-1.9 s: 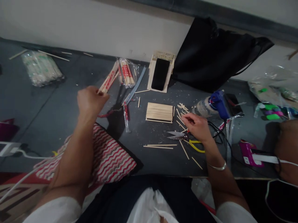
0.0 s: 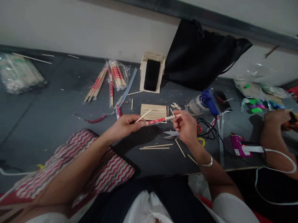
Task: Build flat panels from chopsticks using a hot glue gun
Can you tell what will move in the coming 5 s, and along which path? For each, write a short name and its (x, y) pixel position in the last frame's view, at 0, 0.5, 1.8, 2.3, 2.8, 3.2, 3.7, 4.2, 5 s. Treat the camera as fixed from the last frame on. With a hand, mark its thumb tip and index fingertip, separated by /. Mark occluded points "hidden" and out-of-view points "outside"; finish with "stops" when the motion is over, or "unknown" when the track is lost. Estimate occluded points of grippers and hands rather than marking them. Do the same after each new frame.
pair of wooden chopsticks: (163, 120) (173, 125) (167, 152) stops
clear and red chopstick wrapper: (156, 121) hidden (133, 102) stops
short cut chopstick piece: (143, 116) hidden (153, 122) stops
right hand: (180, 111)/(172, 114) (193, 107)/(189, 114) (166, 122)/(164, 124) (165, 122)/(164, 125) (169, 121)/(165, 121) (169, 123)/(168, 125) stops

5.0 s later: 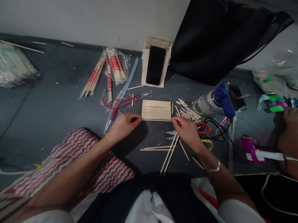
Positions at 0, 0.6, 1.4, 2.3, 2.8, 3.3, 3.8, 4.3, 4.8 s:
left hand: (139, 119)/(142, 121) (139, 119)/(141, 121) (139, 116)/(140, 117) (146, 115)/(152, 109) (146, 115)/(152, 107) (139, 111)/(140, 98) (138, 117)/(139, 102) (142, 117)/(146, 105) (141, 117)/(147, 106)
right hand: (174, 120)/(170, 124) (176, 120)/(172, 123) (174, 121)/(171, 123) (174, 121)/(172, 123) (176, 120)/(176, 123) (175, 116)/(171, 111) (172, 118)/(169, 113) (168, 118)/(165, 118) (167, 118)/(164, 119)

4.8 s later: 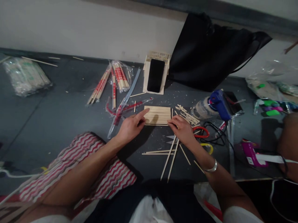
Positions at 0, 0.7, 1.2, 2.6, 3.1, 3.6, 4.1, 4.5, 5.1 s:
flat chopstick panel: (157, 116) (157, 116) (157, 116) (157, 116) (157, 116) (158, 115) (158, 116) (161, 119) (159, 129)
left hand: (143, 122)/(149, 111) (140, 116)/(139, 120) (140, 116)/(140, 117) (143, 116)/(140, 121) (144, 119)/(146, 117) (144, 119)/(146, 119) (147, 122)/(142, 109) (149, 125)/(150, 116) (156, 137)/(159, 129)
right hand: (168, 122)/(165, 124) (170, 122)/(167, 122) (170, 122)/(167, 121) (180, 123)/(178, 128) (168, 121)/(166, 119) (168, 120)/(167, 119) (171, 120)/(172, 113) (179, 120)/(182, 109) (163, 130)/(173, 99)

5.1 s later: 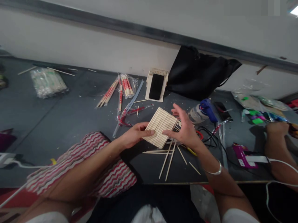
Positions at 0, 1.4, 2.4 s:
left hand: (157, 133)/(159, 129) (148, 132)/(156, 125) (151, 132)/(157, 130)
right hand: (163, 129)/(171, 104) (189, 99)/(188, 109) (158, 119)/(158, 121)

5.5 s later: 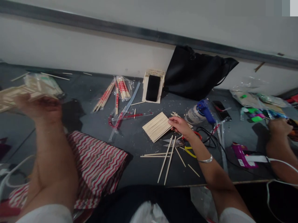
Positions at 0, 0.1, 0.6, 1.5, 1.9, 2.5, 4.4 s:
miniature chopstick bench: hidden (38, 86) (117, 102) (140, 117) (134, 109) (111, 94) (116, 99)

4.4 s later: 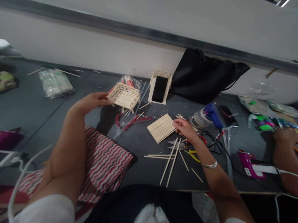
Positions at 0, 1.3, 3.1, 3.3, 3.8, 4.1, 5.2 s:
flat chopstick panel: (162, 128) (162, 128) (161, 128) (161, 128) (161, 125) (160, 126) (158, 133)
miniature chopstick bench: (124, 97) (124, 93) hidden (21, 99) stops
left hand: (114, 104)/(113, 98) (126, 101)/(127, 102) unknown

